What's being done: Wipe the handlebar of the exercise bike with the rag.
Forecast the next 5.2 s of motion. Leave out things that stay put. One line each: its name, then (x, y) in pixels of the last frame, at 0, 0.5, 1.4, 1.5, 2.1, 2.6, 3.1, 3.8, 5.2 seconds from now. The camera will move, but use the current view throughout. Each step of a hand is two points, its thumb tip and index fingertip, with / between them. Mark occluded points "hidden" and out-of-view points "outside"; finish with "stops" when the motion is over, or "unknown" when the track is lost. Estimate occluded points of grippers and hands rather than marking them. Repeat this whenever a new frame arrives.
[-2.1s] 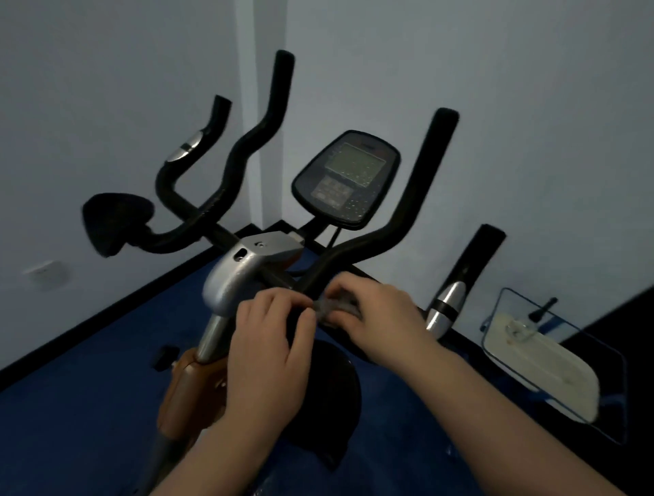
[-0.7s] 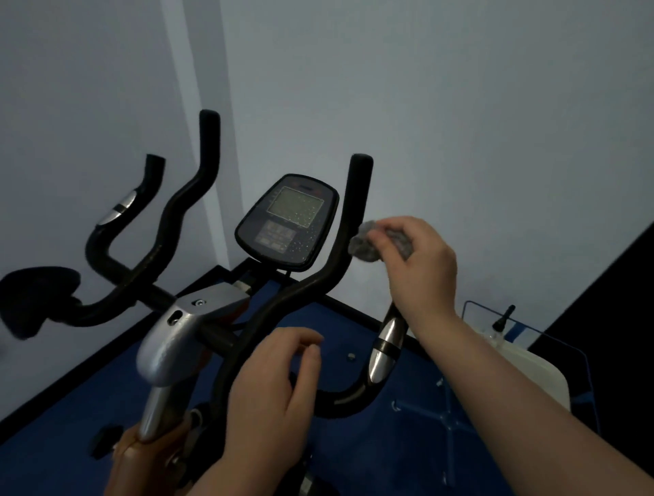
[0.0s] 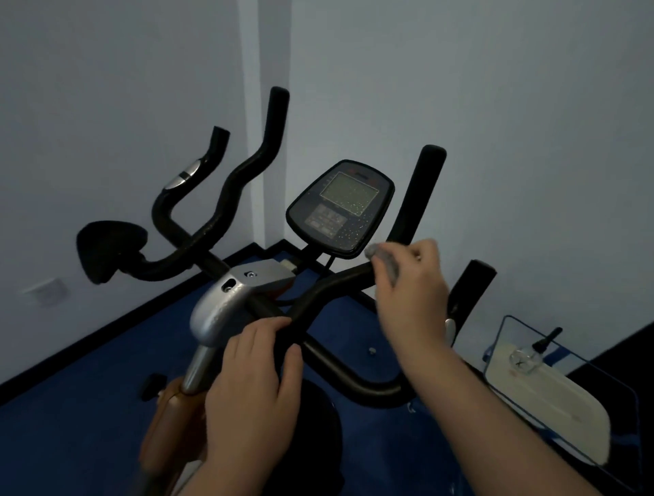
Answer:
gray rag: (384, 262) (304, 303) (284, 362) (330, 300) (311, 346) (333, 395) (387, 362) (444, 288) (362, 383)
left hand: (300, 348)/(302, 323) (248, 369)/(262, 347) (243, 371)/(261, 352) (257, 369)/(262, 347) (265, 364)/(273, 340) (287, 369)/(300, 343) (334, 366)/(334, 361) (355, 368)/(350, 373) (318, 374)/(329, 360)
right hand: (377, 252)/(377, 243) (294, 299)/(294, 290) (265, 362)/(256, 355) (321, 287)/(315, 277) (304, 348)/(299, 337) (337, 389)/(320, 375) (385, 361)/(381, 371) (429, 283)/(434, 272) (375, 393)/(361, 369)

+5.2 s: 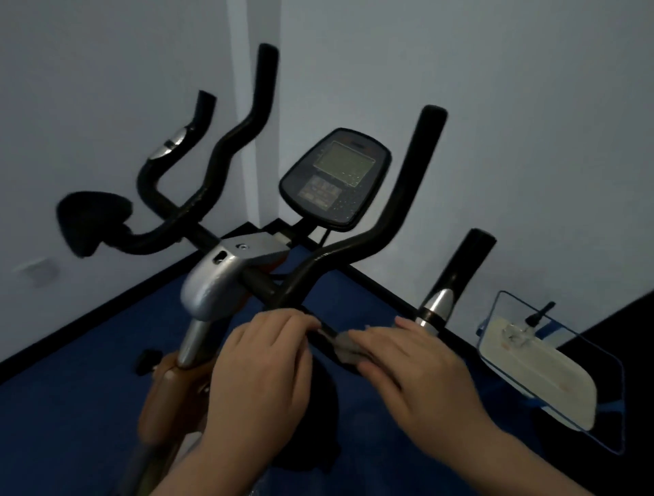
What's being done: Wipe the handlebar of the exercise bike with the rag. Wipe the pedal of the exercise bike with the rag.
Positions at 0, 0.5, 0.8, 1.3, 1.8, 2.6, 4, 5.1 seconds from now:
gray rag: (350, 349) (315, 316) (319, 330) (276, 375) (282, 402) (239, 448) hidden hidden
left hand: (304, 339)/(317, 326) (245, 330)/(261, 319) (241, 341)/(262, 324) (231, 433)/(230, 384) (210, 493)/(215, 421) (193, 487)/(212, 413) unknown
right hand: (364, 358)/(349, 335) (312, 330)/(303, 306) (315, 326)/(302, 303) (291, 402)/(279, 375) (255, 467)/(223, 454) (231, 484)/(214, 468) unknown

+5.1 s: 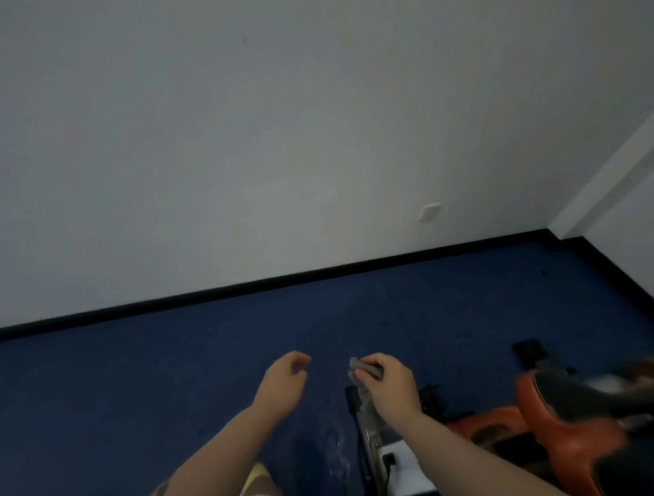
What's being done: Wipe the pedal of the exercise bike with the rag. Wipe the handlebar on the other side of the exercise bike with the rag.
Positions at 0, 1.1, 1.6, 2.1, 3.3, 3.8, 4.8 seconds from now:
gray rag: (362, 378) (447, 253) (544, 215) outside outside outside outside
left hand: (299, 371)/(308, 359) (414, 205)/(424, 208) (505, 188)/(516, 192) outside outside outside outside
right hand: (356, 371)/(359, 368) (455, 242)/(457, 243) (561, 207)/(563, 215) outside outside outside outside

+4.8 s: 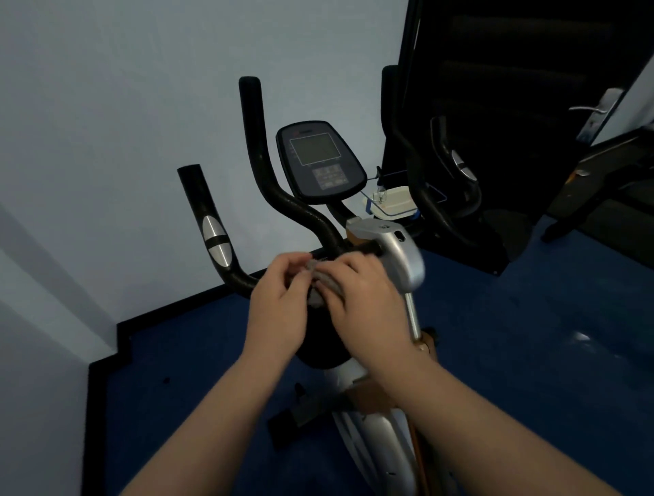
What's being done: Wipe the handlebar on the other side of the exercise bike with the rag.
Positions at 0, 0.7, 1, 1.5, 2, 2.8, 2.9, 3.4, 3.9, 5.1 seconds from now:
gray rag: (322, 280) (365, 305) (342, 276) (341, 258) (323, 237) (334, 249) (312, 230) (277, 204) (266, 188) (260, 186)
left hand: (305, 272)/(319, 259) (305, 285)/(317, 264) (313, 283)/(319, 264) (309, 273)/(317, 253) (308, 273)/(315, 253) (312, 275)/(321, 258) (310, 276)/(319, 255) (196, 183)/(199, 162) (196, 172)/(209, 164) (190, 166)/(207, 162)
right hand: (325, 279)/(318, 260) (375, 289)/(367, 281) (348, 282)/(344, 252) (338, 254)/(338, 231) (326, 222)/(324, 208) (334, 240)/(330, 223) (310, 213)/(306, 200) (275, 195)/(268, 182) (265, 173)/(265, 164) (267, 192)/(259, 180)

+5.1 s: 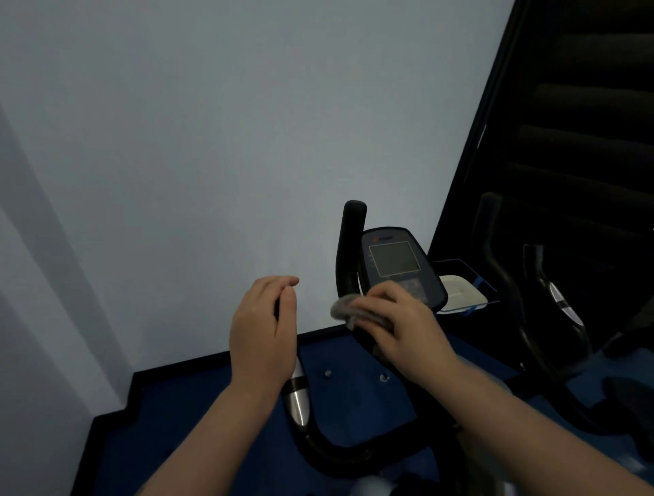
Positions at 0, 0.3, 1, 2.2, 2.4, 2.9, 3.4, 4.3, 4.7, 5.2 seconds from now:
gray rag: (350, 310) (340, 278) (375, 233) (397, 340) (440, 416) (457, 454) (467, 415) (409, 434) (384, 453) (316, 422)
left hand: (285, 287)/(300, 278) (300, 292)/(304, 279) (305, 291)/(304, 275) (401, 386)/(407, 354) (416, 420)/(413, 386) (409, 420)/(415, 402) (411, 426)/(418, 410) (309, 391)/(306, 354) (319, 404)/(308, 351) (300, 407)/(305, 364)
right hand: (357, 319)/(350, 303) (344, 286)/(338, 273) (376, 219)/(378, 195) (406, 357)/(397, 335) (461, 435)/(437, 417) (473, 481)/(454, 448) (468, 424)/(448, 402) (416, 447)/(390, 415) (391, 456)/(366, 430) (300, 443)/(331, 434)

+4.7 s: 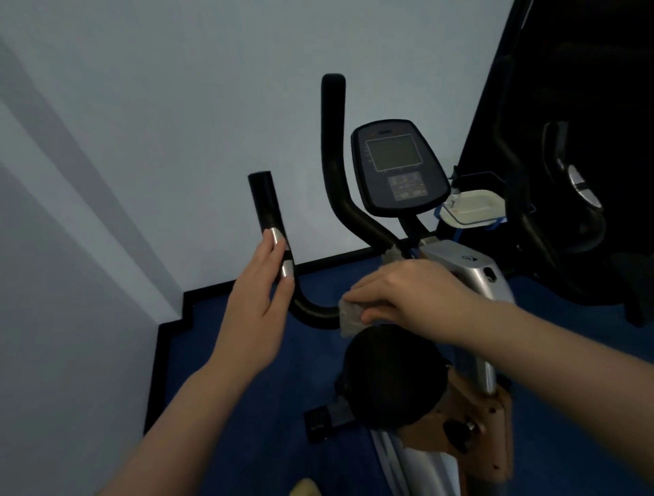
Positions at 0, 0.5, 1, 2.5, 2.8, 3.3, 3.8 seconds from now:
gray rag: (354, 313) (295, 291) (268, 233) (255, 169) (274, 188) (289, 283) (323, 305)
left hand: (292, 271)/(282, 230) (274, 273)/(279, 240) (236, 204)/(240, 172) (220, 194)/(234, 169) (232, 189)/(239, 158) (276, 234)/(290, 244) (288, 243)/(289, 253)
right hand: (359, 314)/(340, 296) (279, 305)/(310, 302) (255, 238)/(278, 242) (263, 164)/(255, 175) (263, 193)/(275, 201) (271, 303)/(294, 285) (314, 319)/(323, 287)

